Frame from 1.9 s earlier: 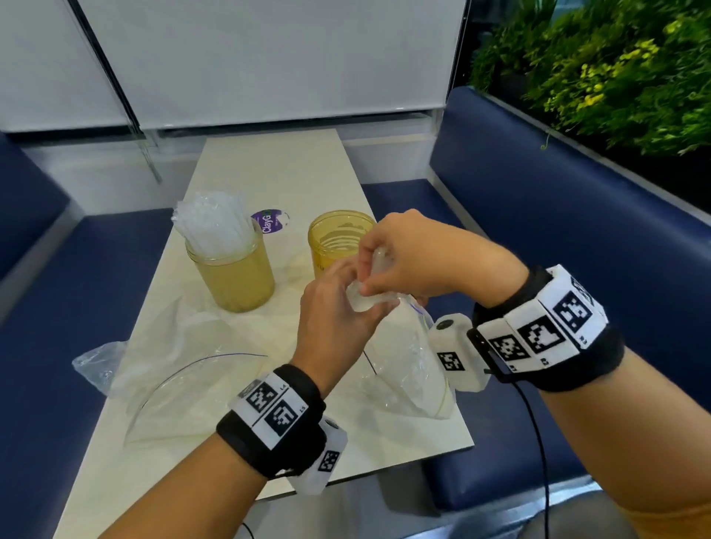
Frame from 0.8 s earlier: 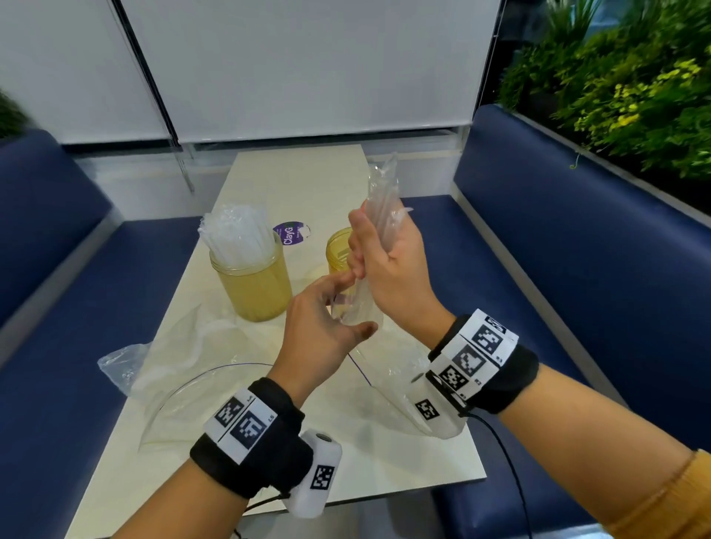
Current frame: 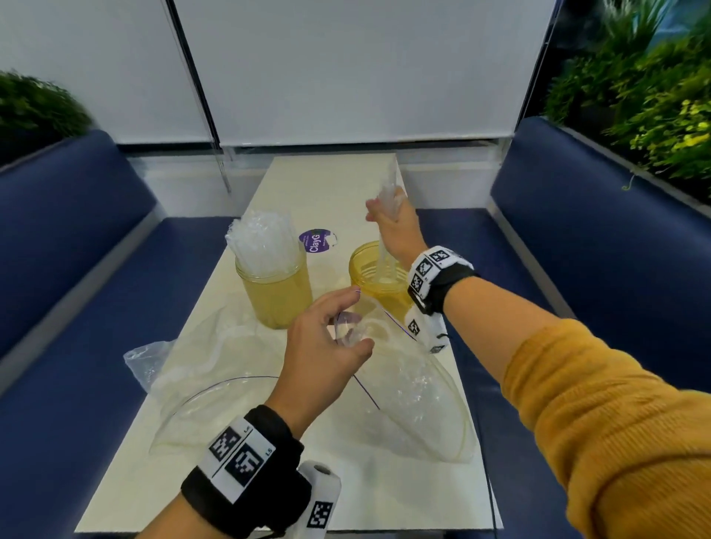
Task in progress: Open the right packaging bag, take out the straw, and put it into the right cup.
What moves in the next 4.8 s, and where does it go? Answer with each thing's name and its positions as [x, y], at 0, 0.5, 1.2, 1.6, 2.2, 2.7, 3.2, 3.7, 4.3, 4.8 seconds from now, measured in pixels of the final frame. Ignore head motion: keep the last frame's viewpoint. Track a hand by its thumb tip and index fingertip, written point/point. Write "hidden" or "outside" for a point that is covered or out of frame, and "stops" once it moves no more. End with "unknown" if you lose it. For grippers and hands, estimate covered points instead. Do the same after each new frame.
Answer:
clear zip bag: [409, 391] [413, 373] [406, 397] [413, 397] [410, 381] [412, 398] [408, 405] [405, 403] [416, 386] [422, 422]
small bundle of wrapped straws: [388, 228] [381, 273] [381, 273] [381, 273] [381, 273] [381, 273] [381, 273] hidden hidden hidden
bundle of wrapped straws: hidden hidden hidden [387, 334] [362, 279] [408, 196] [390, 178] [379, 260] hidden hidden
left hand: [372, 341]/[363, 290] [376, 336]/[365, 277] [382, 345]/[384, 285] [407, 368]/[392, 288] [376, 293]/[373, 304] [413, 337]/[386, 292] [368, 363]/[380, 316] [361, 355]/[374, 308] [392, 340]/[387, 283] [410, 381]/[410, 308]
right hand: [366, 203]/[374, 204] [392, 210]/[397, 245] [388, 372]/[380, 341] [400, 346]/[381, 316] [334, 300]/[361, 261] [374, 179]/[385, 187] [360, 161]/[372, 169] [366, 204]/[377, 181] [388, 321]/[391, 333] [418, 377]/[420, 353]

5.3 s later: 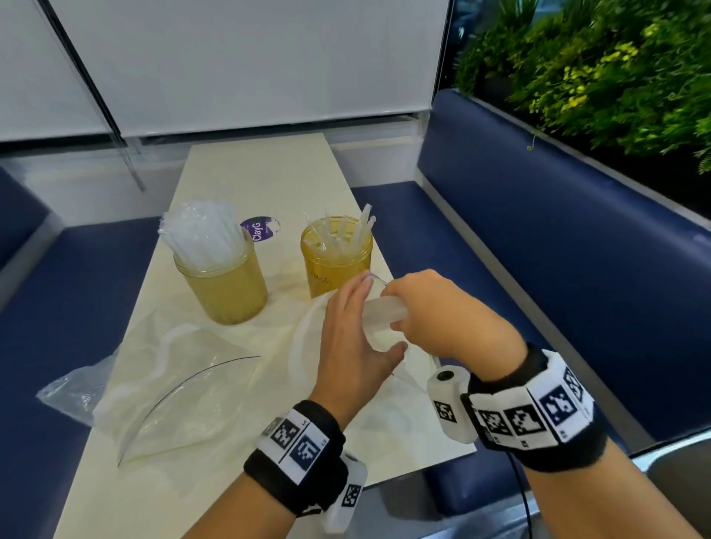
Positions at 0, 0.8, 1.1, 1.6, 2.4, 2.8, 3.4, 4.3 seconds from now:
clear zip bag: [391, 372] [389, 363] [382, 369] [394, 363] [391, 362] [386, 357] [384, 378] [388, 374]
bundle of wrapped straws: [380, 313] [368, 250] [383, 105] [340, 206] hidden hidden hidden hidden
left hand: [406, 342]/[372, 278] [399, 323]/[369, 286] [386, 336]/[359, 298] [380, 338]/[371, 299] [362, 323]/[363, 286] [361, 326]/[361, 272] [358, 339]/[361, 278] [372, 293]/[359, 282]
right hand: [389, 320]/[383, 299] [335, 226]/[347, 248] [360, 53]/[370, 69] [314, 186]/[321, 196] [316, 206]/[313, 195] [357, 235]/[379, 260] [370, 355]/[381, 328] [326, 306]/[350, 259]

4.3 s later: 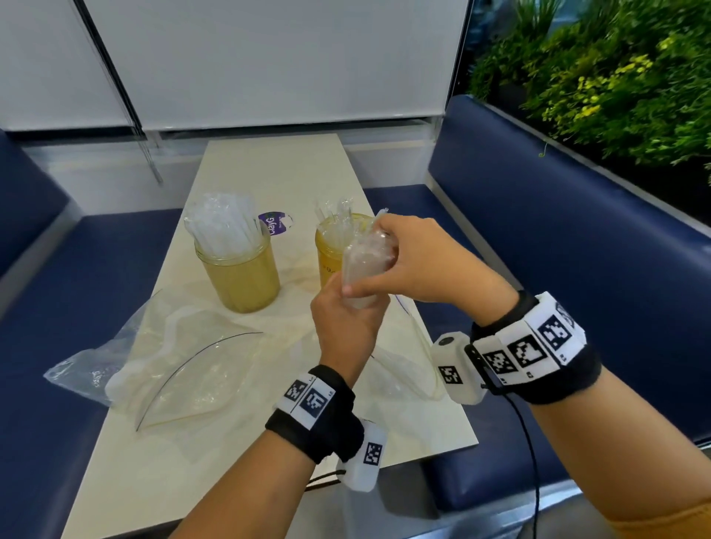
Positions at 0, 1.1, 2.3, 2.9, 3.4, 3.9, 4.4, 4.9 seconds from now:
clear zip bag: [398, 361] [408, 351] [393, 341] [393, 339] [389, 336] [391, 335] [397, 347] [390, 361]
bundle of wrapped straws: [366, 264] [345, 170] [353, 202] [339, 212] hidden hidden hidden hidden
left hand: [386, 284]/[373, 273] [394, 297]/[379, 264] [357, 298]/[359, 267] [353, 294]/[354, 264] [349, 289]/[352, 261] [355, 297]/[359, 259] [362, 310]/[375, 261] [362, 318]/[374, 270]
right hand: [344, 291]/[367, 249] [316, 138]/[325, 143] [325, 190]/[343, 186] [315, 176]/[327, 146] [324, 175]/[329, 167] [348, 211]/[349, 193] [371, 313]/[384, 308] [374, 344]/[389, 327]

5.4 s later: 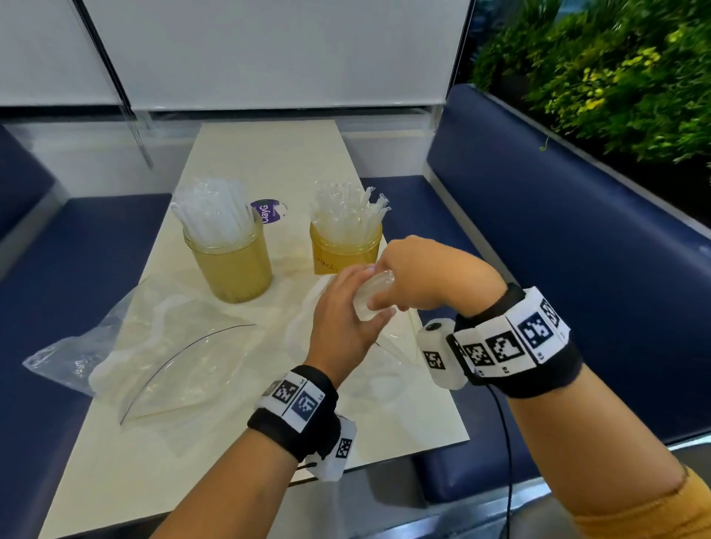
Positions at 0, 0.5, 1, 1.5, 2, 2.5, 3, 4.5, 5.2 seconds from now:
clear zip bag: [383, 350] [388, 342] [389, 337] [389, 342] [385, 344] [381, 344] [386, 330] [386, 354] [389, 353]
bundle of wrapped straws: [372, 295] [364, 251] [411, 87] [362, 162] [354, 191] [355, 200] hidden hidden hidden
left hand: [394, 307]/[378, 272] [366, 267]/[370, 257] [389, 301]/[372, 274] [383, 296]/[376, 272] [367, 296]/[366, 273] [361, 294]/[359, 272] [353, 290]/[359, 261] [368, 315]/[372, 259] [376, 322]/[374, 269]
right hand: [371, 301]/[385, 294] [322, 281]/[332, 265] [377, 47]/[388, 69] [335, 139]/[340, 143] [334, 197]/[332, 184] [336, 163]/[349, 162] [331, 169]/[332, 169] [361, 369]/[368, 326] [379, 338]/[382, 313]

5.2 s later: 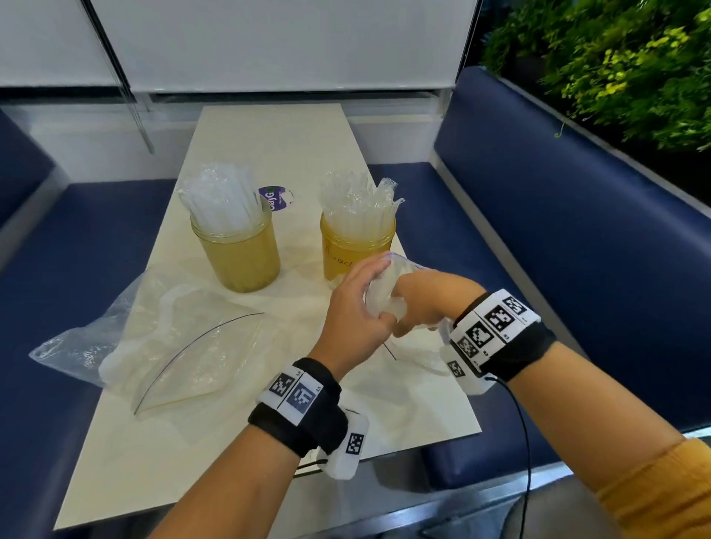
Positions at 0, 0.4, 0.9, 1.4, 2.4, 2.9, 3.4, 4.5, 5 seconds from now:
clear zip bag: [405, 347] [409, 354] [414, 331] [410, 337] [402, 336] [405, 336] [409, 336] [415, 329] [409, 376]
bundle of wrapped straws: [383, 295] [392, 293] [372, 236] [417, 93] [372, 145] [370, 173] [361, 184] hidden hidden
left hand: [392, 316]/[390, 261] [427, 312]/[402, 274] [391, 264]/[383, 266] [406, 308]/[382, 271] [393, 302]/[381, 275] [386, 305]/[382, 275] [384, 305]/[382, 275] [373, 305]/[381, 263] [390, 330]/[412, 280]
right hand: [393, 331]/[396, 305] [406, 310]/[398, 276] [348, 275]/[354, 228] [378, 74]/[395, 68] [345, 137]/[356, 138] [342, 171]/[354, 170] [355, 117]/[349, 125] [378, 184]/[396, 206] [376, 374]/[391, 340]

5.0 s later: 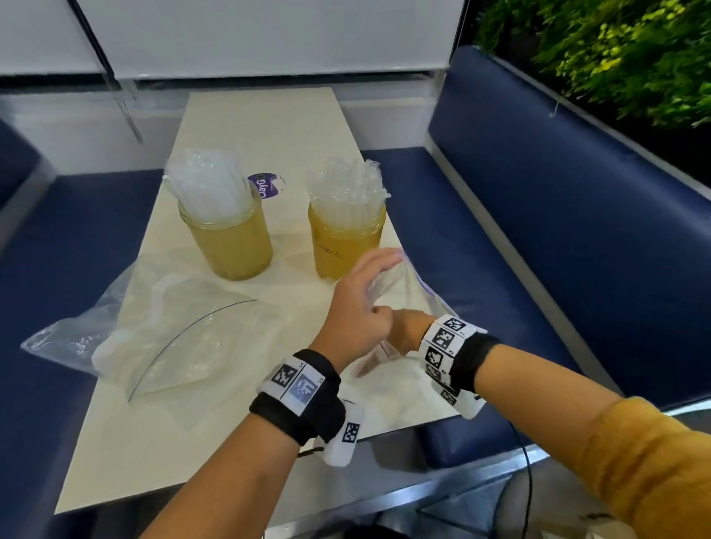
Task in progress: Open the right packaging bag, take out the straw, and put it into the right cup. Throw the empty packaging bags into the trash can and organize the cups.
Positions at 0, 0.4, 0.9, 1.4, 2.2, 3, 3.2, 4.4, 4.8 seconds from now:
clear zip bag: [398, 356] [384, 355] [386, 308] [370, 339] stops
bundle of wrapped straws: hidden hidden [427, 261] [401, 121] [331, 91] [335, 129] [344, 155] hidden hidden
left hand: [380, 312]/[402, 261] [375, 303]/[391, 295] [361, 289]/[354, 257] [353, 234]/[342, 204] [354, 74]/[348, 76] [360, 125]/[358, 134] [371, 146]/[362, 163] [335, 181]/[335, 160] [324, 244]/[320, 255]
right hand: [369, 357]/[384, 323] [390, 336]/[386, 324] [498, 269]/[478, 265] [412, 184]/[415, 169] [334, 217]/[341, 185] [338, 211]/[346, 187] [372, 140]/[378, 113] [341, 175]/[339, 171] [389, 200]/[404, 230]

